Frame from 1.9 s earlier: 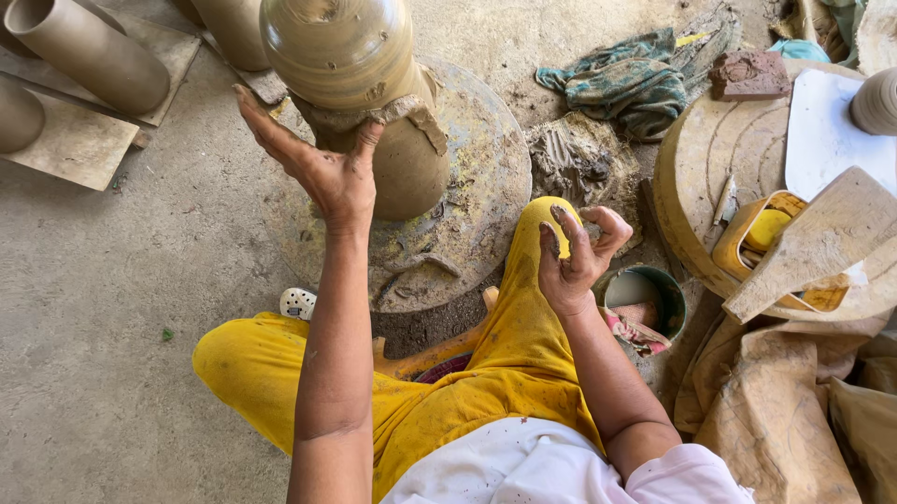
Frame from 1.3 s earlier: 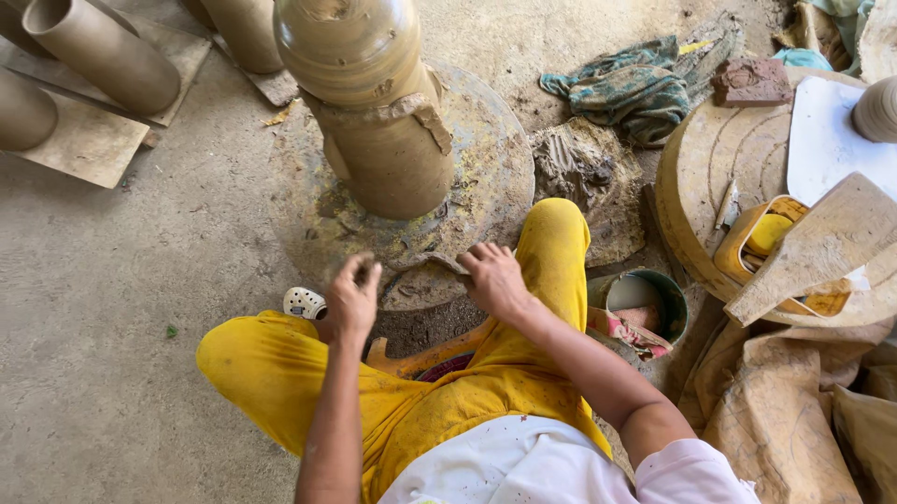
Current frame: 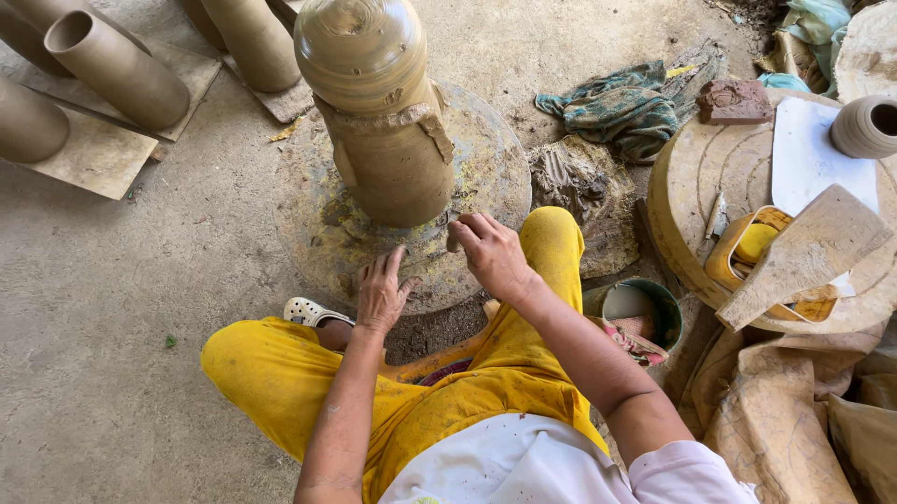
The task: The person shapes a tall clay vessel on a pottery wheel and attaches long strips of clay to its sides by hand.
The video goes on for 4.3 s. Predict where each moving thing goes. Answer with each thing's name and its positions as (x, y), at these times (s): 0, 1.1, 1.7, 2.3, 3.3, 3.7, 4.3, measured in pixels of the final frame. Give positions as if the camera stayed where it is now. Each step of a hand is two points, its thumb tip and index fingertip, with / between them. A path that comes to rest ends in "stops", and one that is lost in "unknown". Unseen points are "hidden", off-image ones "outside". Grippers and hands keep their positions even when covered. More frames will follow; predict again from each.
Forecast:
rough clay strip: (453, 239) (449, 271) (472, 258) (453, 269) (474, 271) (448, 280) (418, 280)
left hand: (421, 281)/(404, 245) (426, 296)/(432, 259) (410, 281)/(401, 284) (426, 298)/(427, 274) (402, 325)/(366, 281) (456, 311)/(429, 259) (410, 299)/(402, 278)
right hand: (468, 239)/(453, 232) (455, 262)/(451, 241) (479, 256)/(472, 239) (486, 261)/(482, 231) (489, 276)/(478, 252) (453, 291)/(447, 251) (469, 287)/(465, 264)

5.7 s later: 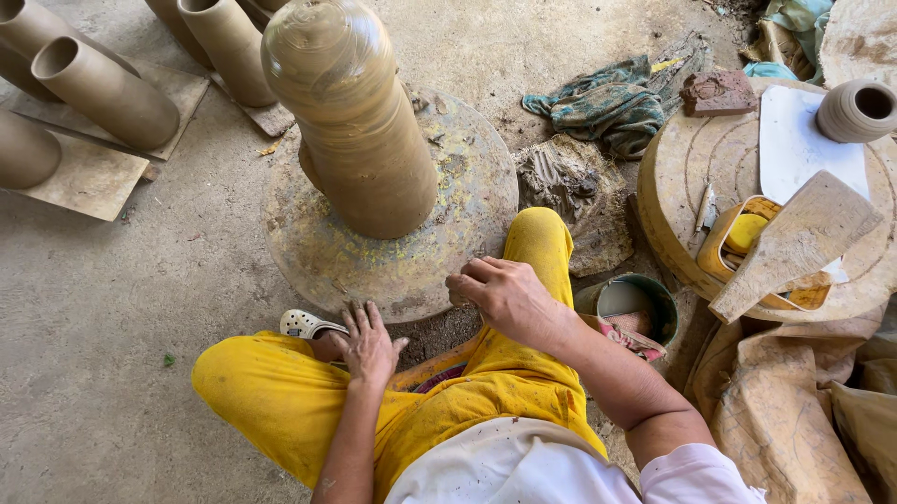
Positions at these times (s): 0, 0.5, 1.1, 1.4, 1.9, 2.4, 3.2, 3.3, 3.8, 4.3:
tall domed clay vessel: (353, 119) (345, 98) stops
rough clay strip: (458, 294) (420, 287) (404, 189) (398, 147) (396, 134) (399, 134) (396, 132) (395, 132) (397, 139) (391, 142)
left hand: (406, 340)/(366, 303) (407, 324)/(417, 291) (402, 215)/(380, 193) (403, 174)/(378, 155) (408, 158)/(382, 138) (408, 161)/(382, 141) (409, 157)/(382, 136) (406, 157)/(382, 137) (412, 167)/(367, 151) (404, 173)/(361, 160)
right hand: (465, 300)/(450, 285) (445, 284)/(427, 267) (431, 165)/(432, 143) (416, 125)/(418, 105) (408, 108)/(405, 88) (408, 107)/(406, 95) (400, 114)/(417, 43) (403, 112)/(418, 41) (408, 119)/(412, 98) (406, 128)/(403, 111)

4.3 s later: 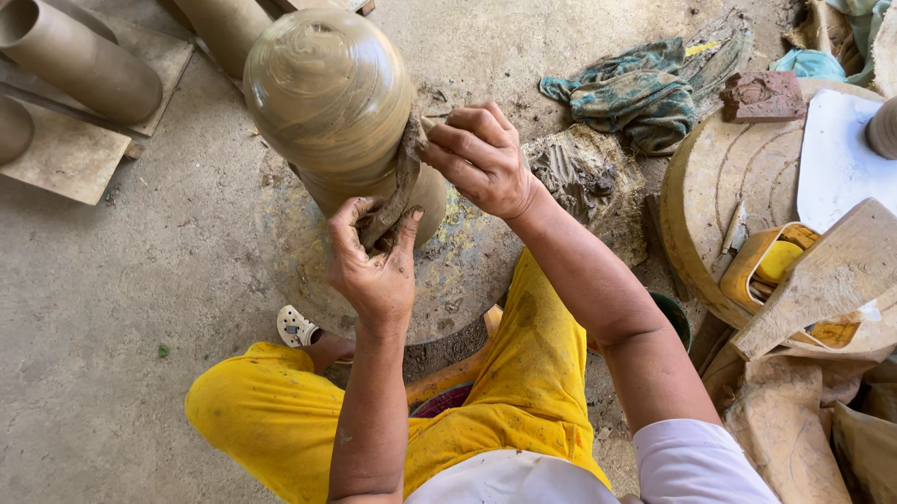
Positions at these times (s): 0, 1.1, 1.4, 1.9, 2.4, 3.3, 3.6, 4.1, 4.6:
rough clay strip: (405, 179) (375, 186) (369, 187) (354, 191) (350, 186) stops
left hand: (418, 214)/(369, 201) (379, 216)/(328, 202) (370, 212)/(330, 201) (333, 203)/(308, 185) (338, 192)/(317, 180) (332, 186)/(293, 160) (317, 176)/(281, 152) (319, 163)/(276, 136) (319, 160)/(271, 127)
right hand: (423, 161)/(421, 146) (412, 187)/(405, 170) (406, 195)/(400, 178) (408, 199)/(399, 179) (400, 195)/(393, 185) (377, 199)/(357, 188) (371, 197)/(352, 185) (369, 190)/(350, 188) (367, 198)/(355, 190)

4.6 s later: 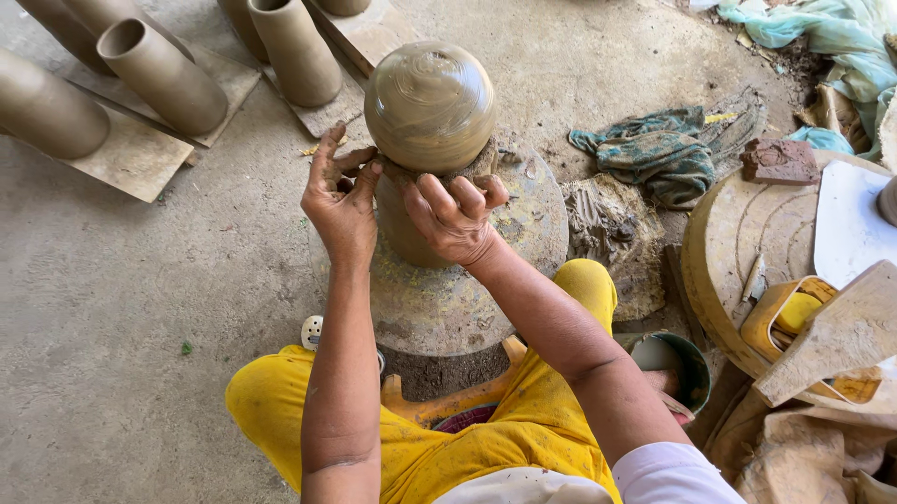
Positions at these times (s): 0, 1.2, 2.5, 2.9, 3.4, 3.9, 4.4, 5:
tall domed clay vessel: (428, 148) (415, 146) (416, 145) (415, 145) (420, 146) (432, 146) (166, 360) (166, 360)
round paint-flecked pottery wheel: (435, 244) (432, 236) (431, 231) (431, 231) (433, 231) (436, 231) (316, 223) (232, 241)
rough clay strip: (418, 175) (475, 180) (524, 175) (528, 179) (446, 302) stops
left hand: (379, 162)/(344, 130) (356, 300)/(314, 315) (409, 324)/(366, 342) (445, 339)/(396, 352) (483, 360)/(426, 358) (503, 369)/(460, 347) (397, 367)/(375, 342) (345, 424)/(332, 400)
right hand: (418, 199)/(410, 190) (454, 199)/(458, 187) (485, 156)/(491, 139) (480, 176)/(487, 154) (483, 196)/(515, 152) (495, 198)/(545, 152) (547, 118)/(556, 90) (488, 132)/(480, 97)

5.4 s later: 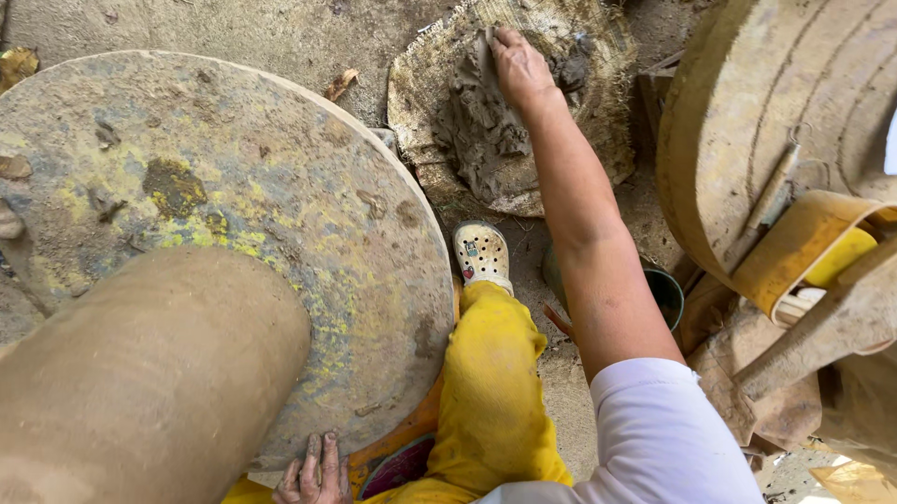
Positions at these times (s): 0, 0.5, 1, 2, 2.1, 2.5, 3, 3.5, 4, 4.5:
tall domed clay vessel: (140, 385) (140, 385) (170, 254) (363, 186) stops
round paint-flecked pottery wheel: (217, 263) (211, 255) (345, 218) (374, 301) stops
smooth thick clay coil: hidden hidden (622, 168) (476, 308) (464, 319) (370, 409) (433, 397) (404, 408) (386, 393) (398, 382)
left hand: (341, 453)/(330, 437) (339, 452)/(328, 435) (417, 387)/(406, 356) (345, 393)/(352, 302) (340, 397)/(339, 301) (328, 430)/(308, 321) (394, 444)/(383, 337) (378, 449)/(380, 339) (318, 431)/(308, 338) (354, 415)/(357, 329)
right hand: (506, 60)/(493, 35) (522, 102)/(526, 98) (621, 179)/(620, 160) (414, 384)/(408, 310) (405, 401)/(401, 315) (408, 416)/(396, 333) (429, 372)/(416, 286) (402, 377)/(426, 294) (407, 417)/(384, 352) (393, 347)/(396, 274)

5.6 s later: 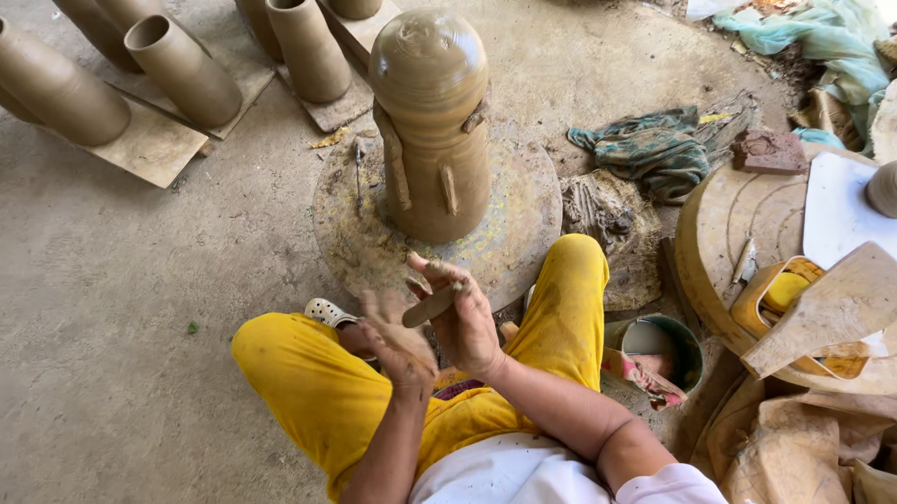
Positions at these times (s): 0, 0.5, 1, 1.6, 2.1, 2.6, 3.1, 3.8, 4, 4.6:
smooth thick clay coil: (433, 305) (437, 320) (438, 305) (440, 287) (431, 312) (439, 310) (461, 303) (406, 311) (415, 309) (451, 326)
left hand: (361, 316)/(366, 280) (413, 324)/(391, 259) (415, 320)/(408, 259) (345, 321)/(346, 281) (406, 324)/(382, 246) (409, 288)/(402, 237) (440, 292)/(432, 242) (321, 293)/(380, 283) (324, 300)/(377, 273) (395, 303)/(406, 235)
right hand: (467, 297)/(434, 270) (441, 309)/(449, 249) (457, 301)/(442, 263) (464, 275)/(451, 248) (450, 306)/(448, 244) (453, 294)/(453, 248) (449, 275)/(453, 227) (455, 311)/(450, 272) (462, 317)/(454, 297) (446, 322)/(438, 278)

